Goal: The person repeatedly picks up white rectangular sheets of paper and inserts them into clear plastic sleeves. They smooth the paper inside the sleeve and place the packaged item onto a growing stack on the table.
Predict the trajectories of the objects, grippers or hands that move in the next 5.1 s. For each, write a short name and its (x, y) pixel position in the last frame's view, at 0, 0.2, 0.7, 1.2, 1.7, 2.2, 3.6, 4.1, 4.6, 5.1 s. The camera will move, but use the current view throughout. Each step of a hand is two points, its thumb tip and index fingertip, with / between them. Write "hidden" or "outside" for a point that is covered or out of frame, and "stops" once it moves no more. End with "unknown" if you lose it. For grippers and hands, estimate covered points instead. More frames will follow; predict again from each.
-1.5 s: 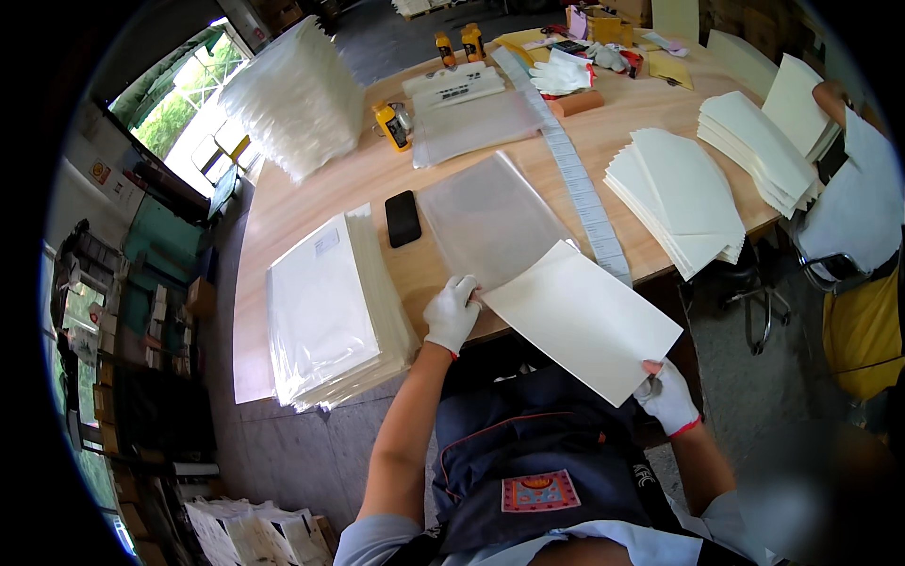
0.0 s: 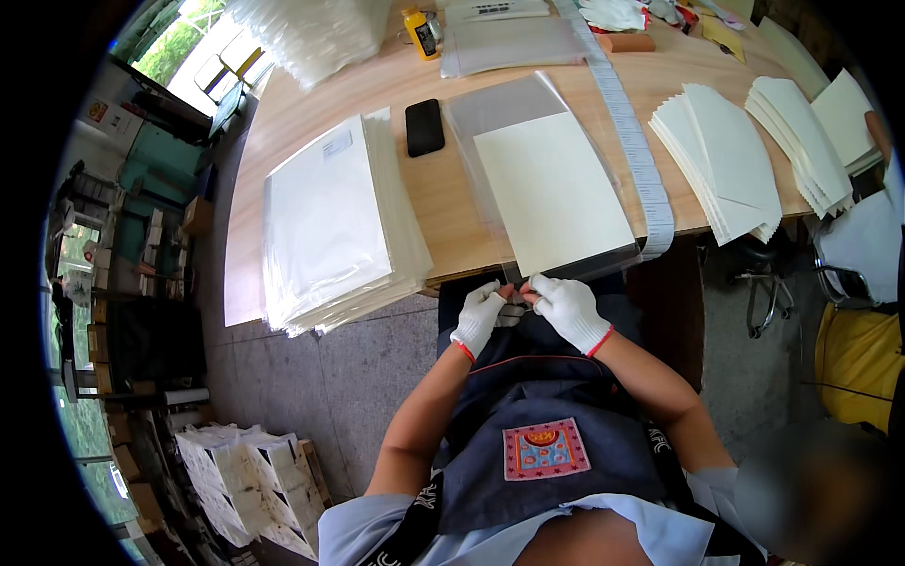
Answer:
white paper sheet: (552, 194) (552, 194) (552, 203) (536, 205) (526, 207) (522, 208) (522, 273) (522, 267) (322, 215) (323, 220)
clear plastic sleeve: (546, 195) (546, 195) (549, 204) (534, 205) (524, 207) (520, 209) (519, 272) (519, 267) (322, 215) (323, 220)
small printed label: hidden hidden hidden hidden hidden hidden (543, 202) (542, 201) (338, 138) (342, 138)
left hand: (507, 287)/(513, 291) (504, 289)/(511, 291) (491, 298)/(491, 303) (499, 293)/(490, 293) (477, 285)/(471, 288) (505, 305)/(512, 298) (486, 354)/(486, 347) (473, 332)/(473, 317) (285, 311)/(275, 290) (331, 344)/(317, 332)
right hand: (531, 295)/(533, 290) (521, 297)/(528, 290) (695, 351)/(700, 348) (605, 271)/(615, 265) (557, 289)/(562, 273) (643, 268)/(653, 254) (554, 193)/(561, 191) (581, 303)/(591, 314) (390, 226)/(411, 238) (719, 207)/(712, 202)

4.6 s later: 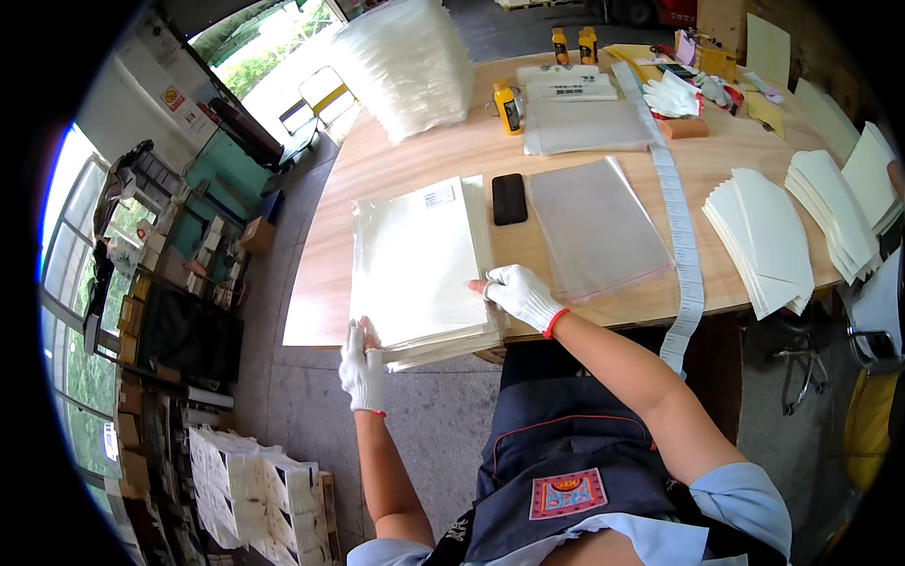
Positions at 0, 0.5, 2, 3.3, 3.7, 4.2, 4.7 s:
white paper sheet: hidden (780, 234) (664, 361) (641, 321) (630, 314) (651, 308) (655, 306)
left hand: (363, 343)/(357, 322) (398, 383)/(385, 371) (578, 296)/(587, 285) (556, 284)/(566, 289) (549, 304)/(552, 300) (560, 280)/(561, 285) (567, 275)/(557, 271)
right hand: (481, 285)/(497, 298) (760, 284)/(754, 280) (739, 383)/(721, 368) (680, 376)/(678, 373) (671, 367)/(670, 360) (697, 362)/(692, 347) (703, 358)/(695, 347)

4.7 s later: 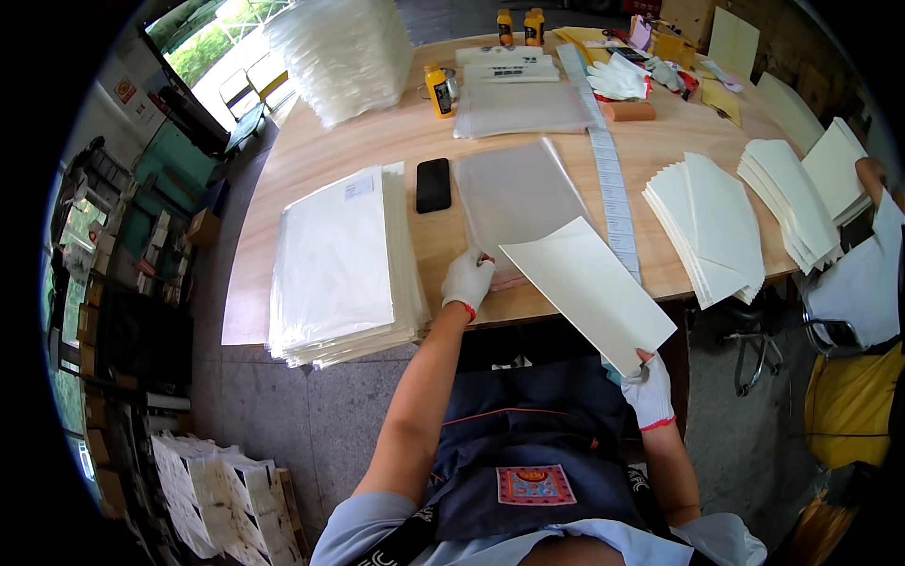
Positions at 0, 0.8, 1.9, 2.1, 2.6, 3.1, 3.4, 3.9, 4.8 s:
white paper sheet: (590, 293) (597, 293) (515, 258) (514, 260) (516, 258) (517, 274) (511, 271) (502, 278) (506, 280)
clear plastic sleeve: (522, 207) (529, 202) (514, 262) (513, 264) (515, 262) (517, 278) (509, 274) (501, 278) (502, 280)
long strip of labels: (611, 187) (611, 187) (611, 187) (611, 187) (611, 187) (611, 187) (611, 187) (611, 187) (625, 216)
left hand: (494, 262)/(483, 258) (502, 254)/(510, 242) (513, 351)/(517, 348) (489, 351)/(497, 356) (479, 354)/(487, 357) (459, 368)/(459, 363) (480, 362)/(477, 355) (458, 349)/(451, 353) (554, 350)/(562, 345)
right hand: (641, 348)/(632, 337) (637, 354)/(632, 342) (551, 347)/(540, 339) (527, 350)/(521, 350) (493, 361)/(499, 355) (691, 406)/(694, 409) (589, 355)/(587, 332) (580, 312)/(592, 315) (626, 330)/(632, 317)

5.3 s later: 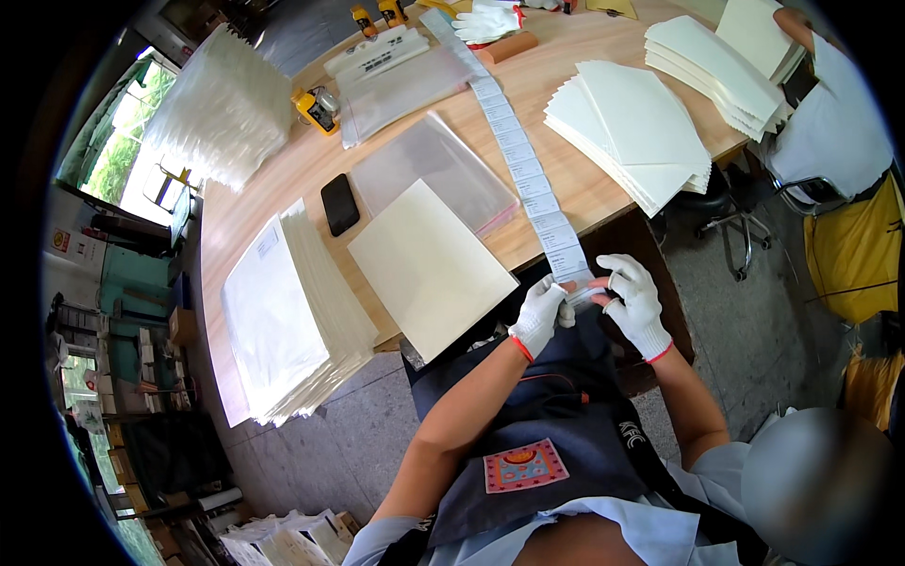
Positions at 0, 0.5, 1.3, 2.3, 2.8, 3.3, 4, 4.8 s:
white paper sheet: (431, 269) (431, 267) (457, 307) (274, 317) stops
clear plastic sleeve: (430, 270) (430, 269) (456, 307) (274, 317) stops
white paper sheet: hidden hidden hidden hidden hidden (636, 110) (651, 107) (665, 146)
long strip of labels: (523, 167) (511, 141) stops
small printed label: (584, 293) (551, 278) (450, 235) (263, 251) stops
left hand: (567, 283)/(571, 284) (450, 336)/(458, 335) (448, 386)/(452, 382) (250, 366)/(225, 352) (279, 332)/(259, 317) (272, 335)/(252, 318) (412, 342)/(392, 309) (429, 262)/(427, 246)
right hand: (598, 297)/(599, 279) (568, 283)/(565, 274) (475, 216)/(482, 205) (292, 283)/(301, 253) (287, 305)/(278, 271) (364, 243)/(356, 220) (637, 158)/(637, 151) (695, 184)/(693, 186)

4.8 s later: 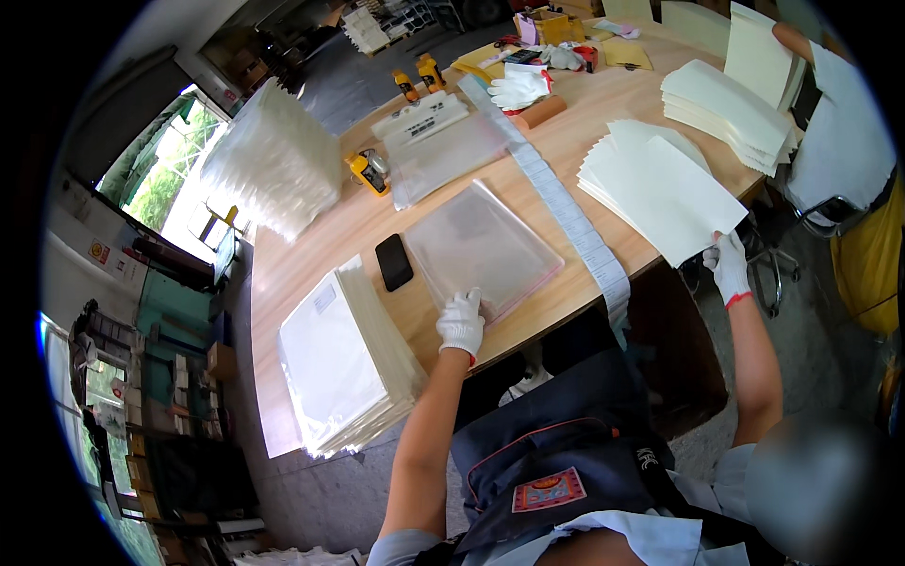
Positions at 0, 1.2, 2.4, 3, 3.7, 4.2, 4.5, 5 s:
white paper sheet: (684, 200) (551, 315) (502, 284) (510, 296) (499, 304) stops
clear plastic sleeve: (482, 252) (475, 259) (502, 286) (510, 298) (496, 304) stops
long strip of labels: (561, 207) (561, 207) (561, 207) (561, 207) (561, 207) (566, 208) (565, 215) (569, 231)
left hand: (478, 318)/(476, 303) (503, 307)/(505, 295) (496, 375)/(504, 374) (490, 391)/(500, 394) (485, 376)/(481, 385) (492, 397)/(497, 390) (563, 367)/(567, 359) (612, 344)/(615, 343)
right hand: (716, 230)/(714, 232) (626, 342)/(617, 346) (511, 375)/(511, 365) (704, 371)/(711, 371) (573, 318)/(588, 317) (631, 305)/(640, 289) (631, 325)/(634, 324) (640, 355)/(644, 346)

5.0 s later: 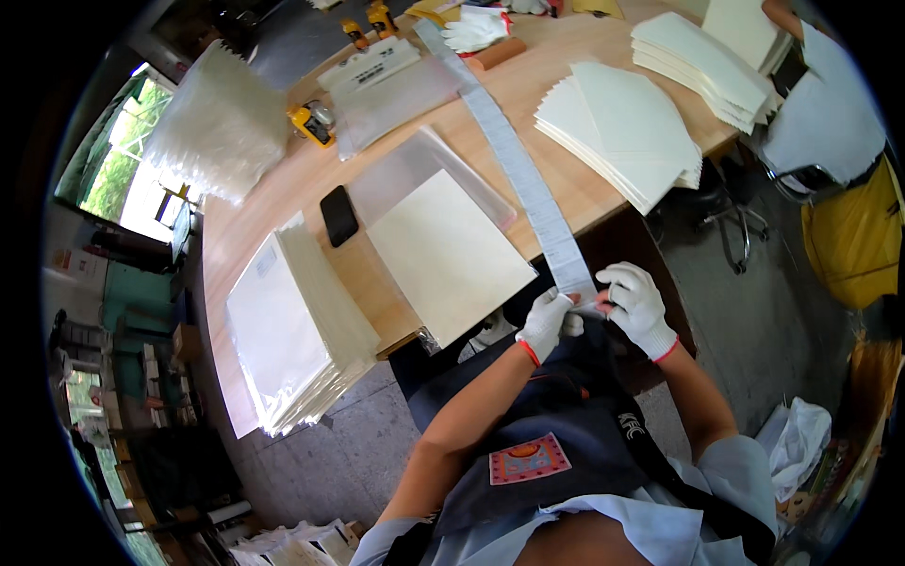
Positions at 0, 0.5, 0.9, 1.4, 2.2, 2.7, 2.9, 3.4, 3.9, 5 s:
white paper sheet: (450, 256) (449, 252) (466, 306) (456, 305) (278, 329) stops
clear plastic sleeve: (447, 258) (447, 254) (463, 307) (453, 306) (278, 329) stops
white paper sheet: hidden hidden hidden hidden (613, 111) (627, 112) (626, 110) (636, 144) (567, 211) (482, 274)
long strip of labels: (523, 173) (502, 154) stops
small printed label: (590, 306) (548, 301) (458, 242) (441, 247) (267, 265) stops
left hand: (573, 295)/(576, 293) (451, 326)/(453, 320) (452, 387)/(455, 386) (428, 378)/(433, 368) (272, 432)/(253, 423) (399, 411)/(388, 399) (429, 385)/(427, 374) (438, 280)/(431, 266) (418, 276)/(415, 264) (479, 298)/(496, 289)
right hand: (604, 307)/(608, 298) (566, 292)/(568, 286) (467, 231)/(467, 231) (528, 318)/(546, 314) (434, 243)/(432, 239) (626, 160)/(627, 153) (632, 153)/(635, 149) (687, 193)/(671, 206) (665, 234)/(656, 221) (569, 307)/(559, 296)

